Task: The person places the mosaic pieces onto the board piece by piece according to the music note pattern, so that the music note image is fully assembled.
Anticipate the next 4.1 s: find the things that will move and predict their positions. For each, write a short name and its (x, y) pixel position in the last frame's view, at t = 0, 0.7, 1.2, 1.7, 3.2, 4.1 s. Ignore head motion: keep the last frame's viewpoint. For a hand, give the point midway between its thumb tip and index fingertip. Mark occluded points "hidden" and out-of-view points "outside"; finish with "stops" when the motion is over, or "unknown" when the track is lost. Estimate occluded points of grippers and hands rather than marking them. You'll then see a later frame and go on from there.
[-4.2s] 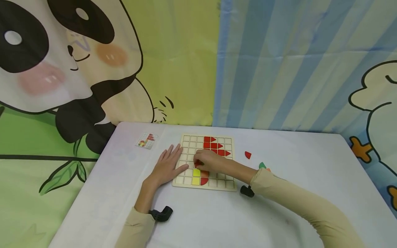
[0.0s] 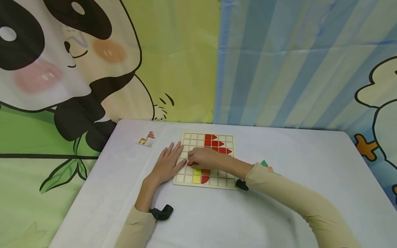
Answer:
orange square mosaic piece: (270, 169) (270, 169) (270, 169) (270, 169) hidden (188, 170)
right hand: (190, 168) (212, 177) (251, 178) (269, 179) (191, 175) (188, 175)

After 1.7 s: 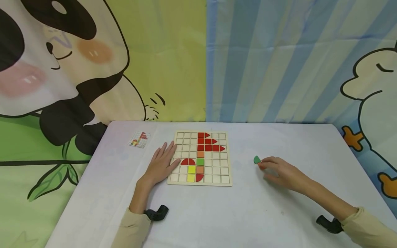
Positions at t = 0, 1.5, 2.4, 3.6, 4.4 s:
orange square mosaic piece: (262, 167) hidden (182, 169) stops
right hand: (261, 174) (185, 174) (182, 174) (257, 166) (254, 165)

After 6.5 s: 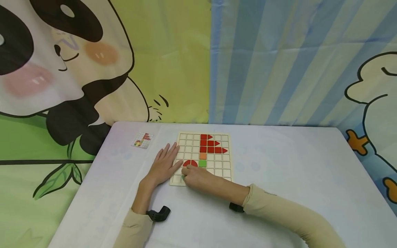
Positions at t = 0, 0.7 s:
right hand: (187, 182) (193, 192)

